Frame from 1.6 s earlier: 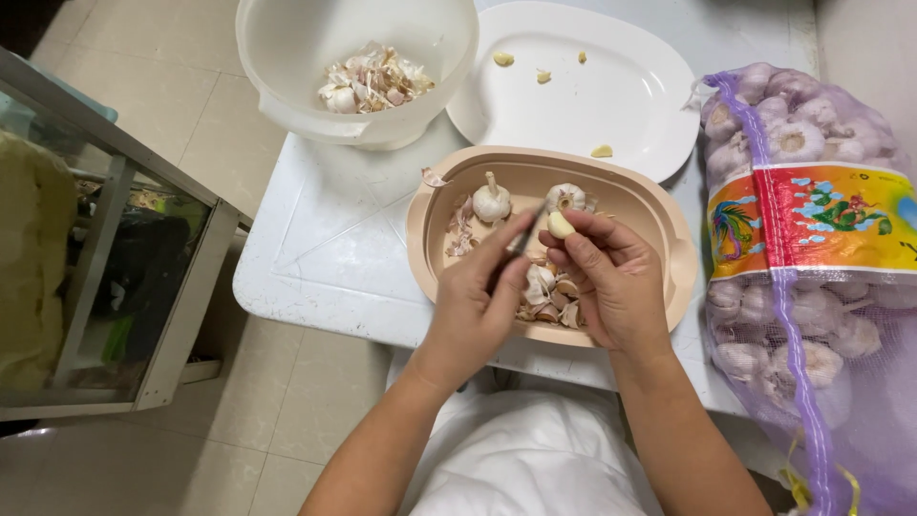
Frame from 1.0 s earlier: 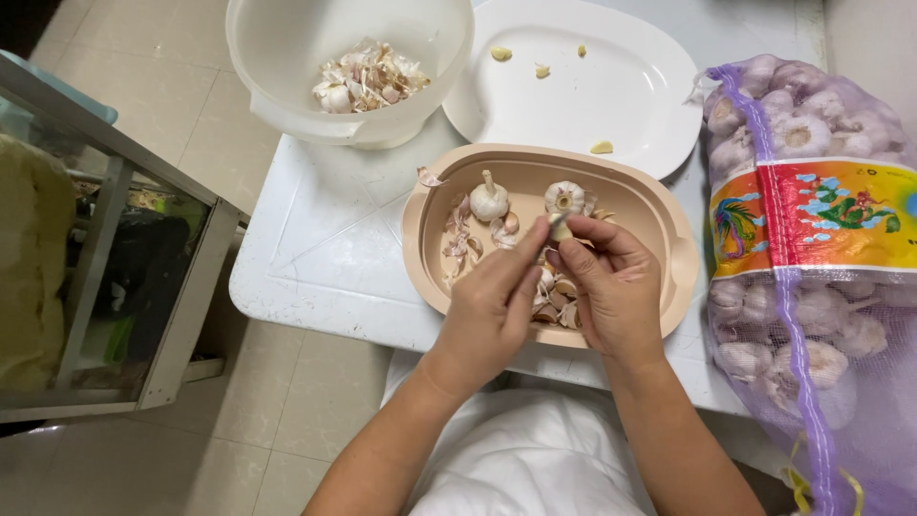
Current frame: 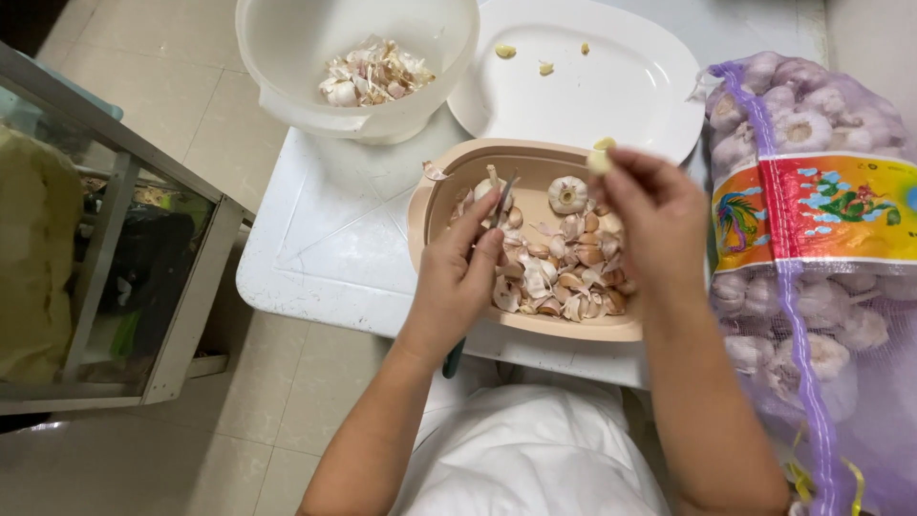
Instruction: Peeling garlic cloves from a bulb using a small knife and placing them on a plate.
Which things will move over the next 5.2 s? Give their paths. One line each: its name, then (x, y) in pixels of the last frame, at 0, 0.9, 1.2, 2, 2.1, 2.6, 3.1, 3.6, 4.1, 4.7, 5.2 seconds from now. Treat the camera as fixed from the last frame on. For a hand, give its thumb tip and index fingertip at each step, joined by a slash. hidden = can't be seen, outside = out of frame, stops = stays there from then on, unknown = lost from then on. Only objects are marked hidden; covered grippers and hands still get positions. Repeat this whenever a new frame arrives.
small knife with green handle: (496, 218) (493, 221) (495, 218) (564, 266) (566, 268) (576, 263) (578, 260) (525, 232) (570, 270) (565, 264) (561, 261)
plump peeled garlic clove: (598, 162) (650, 84) stops
garlic clove: hidden hidden hidden (575, 256) (577, 256) (585, 251) (582, 254) (590, 245) (581, 260) (574, 254) (582, 246)
left hand: (491, 233)/(498, 191) (498, 232)/(503, 194) (495, 229)/(504, 200) (562, 279)/(573, 237) (564, 280)/(574, 235) (575, 276)/(585, 237) (571, 277)/(579, 250) (530, 238)/(529, 209) (574, 281)/(580, 231) (568, 273)/(578, 238) (555, 269)/(567, 241)
right hand: (610, 179)/(615, 159) (518, 237)/(521, 220) (535, 240)/(533, 219) (576, 255)/(583, 229) (573, 255)/(582, 229) (572, 258)/(586, 236) (581, 260)/(595, 244) (582, 253)/(593, 228) (575, 257)/(582, 229) (570, 254)/(576, 234) (577, 248)/(584, 232)

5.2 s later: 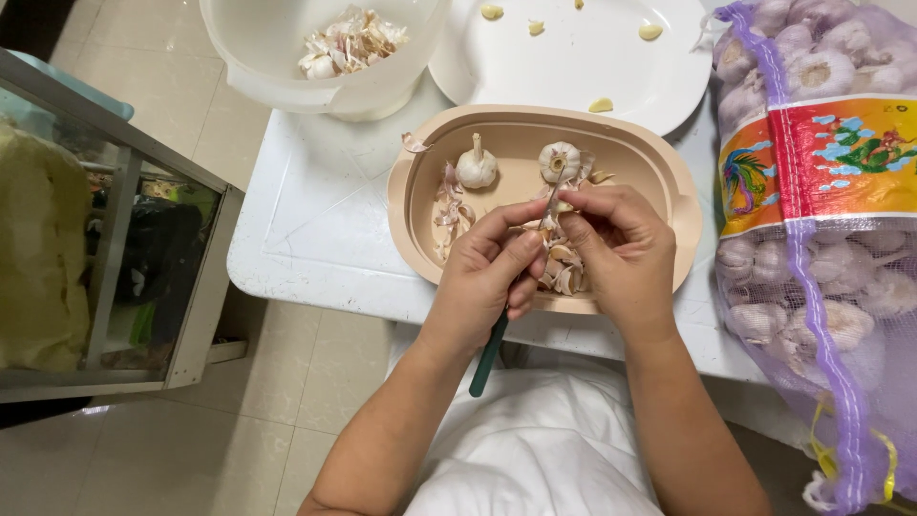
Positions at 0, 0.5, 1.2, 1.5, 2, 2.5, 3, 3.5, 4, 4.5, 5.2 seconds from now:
small knife with green handle: (542, 226) (520, 222) (562, 234) (569, 231) (573, 233) (566, 230) (559, 226) (523, 201) (578, 240) (578, 235) (571, 231)
garlic clove: (565, 209) (574, 206) (584, 208) (582, 210) (591, 210) (586, 210) (584, 212) (586, 224) (598, 207) (599, 207) (594, 214)
left hand: (534, 235)/(548, 205) (510, 233)/(524, 201) (565, 247)/(564, 181) (564, 246)/(576, 194) (564, 252)/(578, 201) (557, 246)/(577, 203) (543, 238)/(566, 204) (522, 210)/(540, 167) (581, 252)/(594, 191) (576, 250)/(595, 198) (564, 244)/(583, 208)
right hand: (560, 212)/(567, 195) (581, 206)/(590, 194) (595, 210)/(596, 186) (587, 217)/(593, 198) (593, 211)/(596, 183) (591, 217)/(594, 197) (593, 215)/(591, 190) (593, 222)/(590, 190) (605, 207)/(604, 191) (602, 204)/(602, 190) (598, 219)/(597, 188)

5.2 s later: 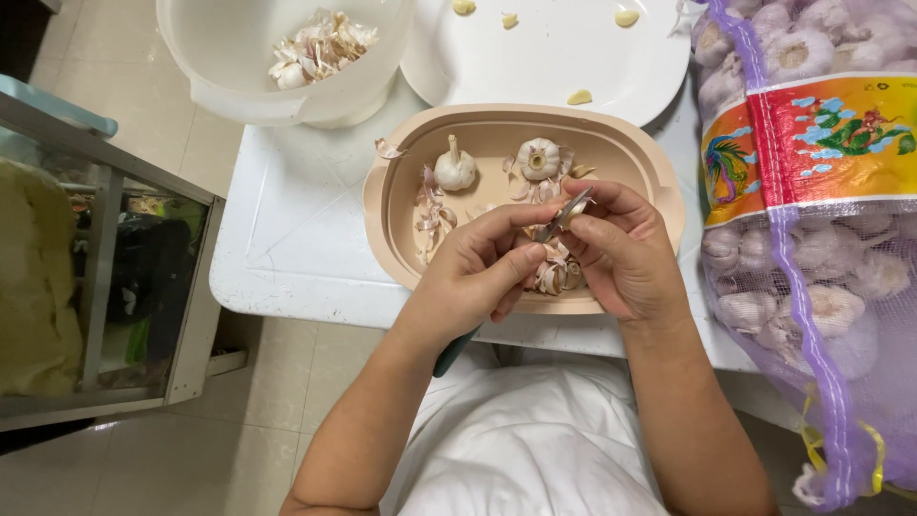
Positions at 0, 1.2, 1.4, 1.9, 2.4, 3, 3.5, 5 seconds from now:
garlic clove: (572, 214) (552, 217) (555, 218) (565, 216) (562, 212) (578, 203) (578, 203) (568, 199)
left hand: (538, 249)/(556, 211) (533, 256)/(540, 206) (535, 258)/(542, 214) (536, 246)/(549, 209) (524, 242)/(541, 211) (554, 264)/(557, 205) (554, 252)/(562, 207) (535, 254)/(543, 201)
right hand: (576, 219)/(573, 186) (552, 221)/(554, 197) (554, 222)/(556, 197) (559, 221)/(560, 202) (570, 216)/(568, 194) (579, 201)/(582, 182) (581, 205)/(580, 189) (564, 210)/(566, 181)

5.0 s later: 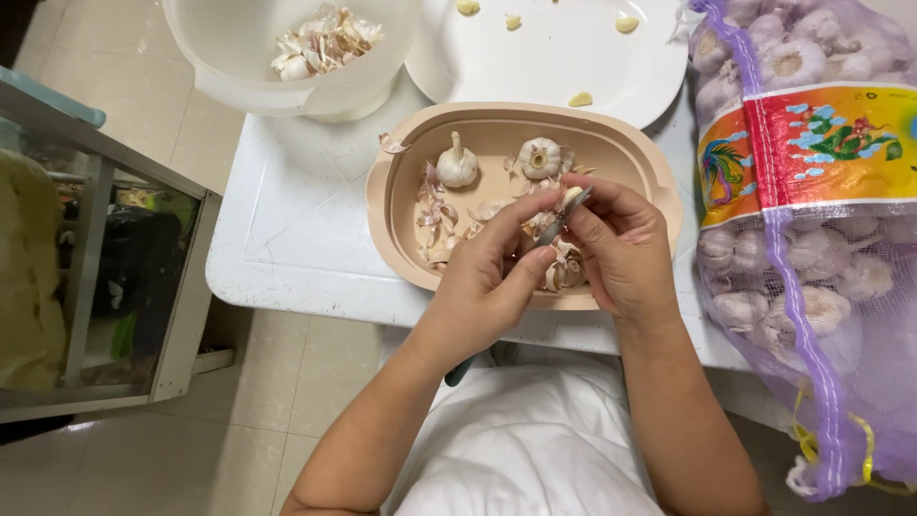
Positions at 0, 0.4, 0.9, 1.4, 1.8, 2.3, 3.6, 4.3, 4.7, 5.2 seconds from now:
small knife with green handle: (547, 236) (544, 230) (547, 233) (522, 224) (541, 231) (506, 208) (535, 238) (443, 199) (455, 196) (458, 189)
garlic clove: (573, 196) (574, 200) (574, 195) (566, 198) (569, 205) (574, 206) (565, 213) (585, 24) stops
left hand: (543, 248)/(552, 196) (544, 239)/(564, 190) (549, 242)/(566, 180) (524, 230)/(541, 176) (544, 240)/(565, 183) (506, 216)/(517, 164) (536, 253)/(555, 200) (455, 195)/(462, 147) (455, 197)/(468, 157) (459, 199)/(472, 159)
right hand: (569, 207)/(572, 179) (567, 210)/(572, 178) (570, 206)/(573, 175) (568, 207)/(570, 178) (564, 209)/(572, 182) (582, 207)/(574, 185) (566, 212)/(563, 178) (512, 153)/(509, 142) (510, 219)/(522, 228) (516, 213)/(508, 202)

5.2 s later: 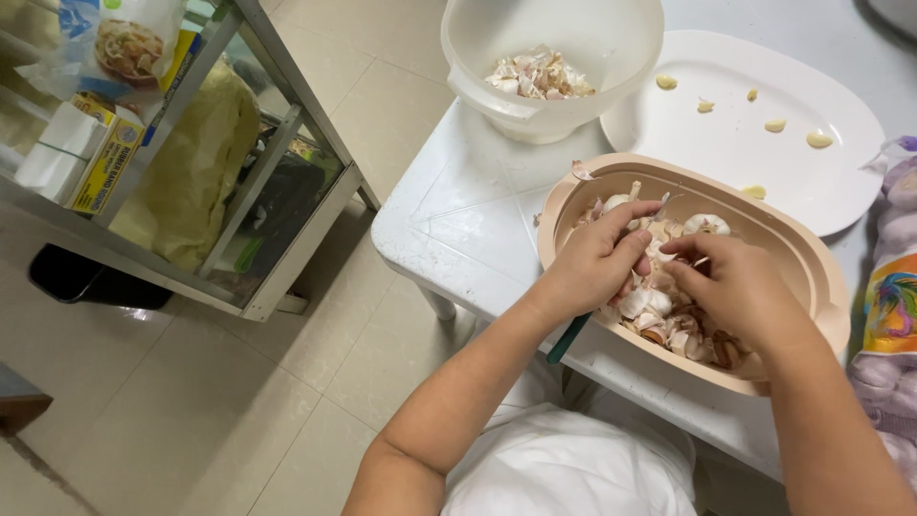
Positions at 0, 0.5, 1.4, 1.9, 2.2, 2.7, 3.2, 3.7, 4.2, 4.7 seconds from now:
small knife with green handle: (642, 226) (637, 223) (681, 252) (701, 255) (696, 256) (721, 255) (739, 276) (735, 273) (719, 264) (709, 252)
slim garlic clove: hidden hidden (714, 259) (723, 266) (719, 267) (726, 258) (729, 269) (727, 276) (726, 264) (731, 260)
left hand: (645, 234)/(662, 205) (643, 235)/(661, 206) (719, 260)/(718, 239) (732, 259)/(742, 243) (723, 266)/(738, 249) (720, 263)/(724, 252) (736, 285)/(761, 247) (730, 284)/(744, 259) (710, 273)/(719, 266) (705, 271)/(705, 251)
right hand: (674, 267)/(664, 255) (657, 294)/(649, 283) (704, 274)/(724, 253) (721, 274)/(718, 265) (731, 269)/(719, 260) (750, 262)/(738, 253) (738, 268)/(731, 261) (738, 271)/(739, 262) (725, 275)/(741, 265) (746, 259)/(740, 241)

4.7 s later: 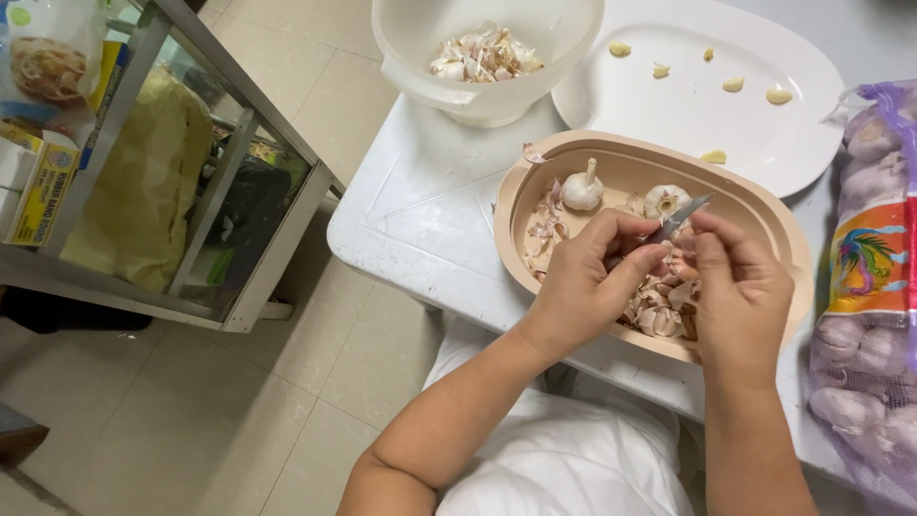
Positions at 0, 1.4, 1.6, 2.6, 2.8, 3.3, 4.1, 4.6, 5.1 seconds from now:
small knife with green handle: (661, 234) (637, 220) (641, 218) (684, 240) (652, 210) (700, 244) (686, 247) (700, 246) (703, 246)
slim garlic clove: (689, 236) (708, 241) (700, 241) (704, 241) (721, 240) (715, 241) (711, 253) (713, 254) (704, 258)
left hand: (657, 254)/(657, 232) (639, 229)/(644, 194) (639, 228)/(650, 192) (674, 249)/(699, 220) (641, 221)/(661, 193) (698, 258)/(715, 213) (683, 247)/(705, 226) (699, 255)/(718, 222) (689, 254)/(714, 230)
right hand: (704, 234)/(697, 216) (713, 248)/(716, 222) (703, 246)/(706, 222) (703, 245)/(707, 227) (722, 243)/(730, 225) (722, 244)/(726, 225) (716, 260)/(731, 249) (713, 260)/(732, 251) (717, 260)/(714, 252)

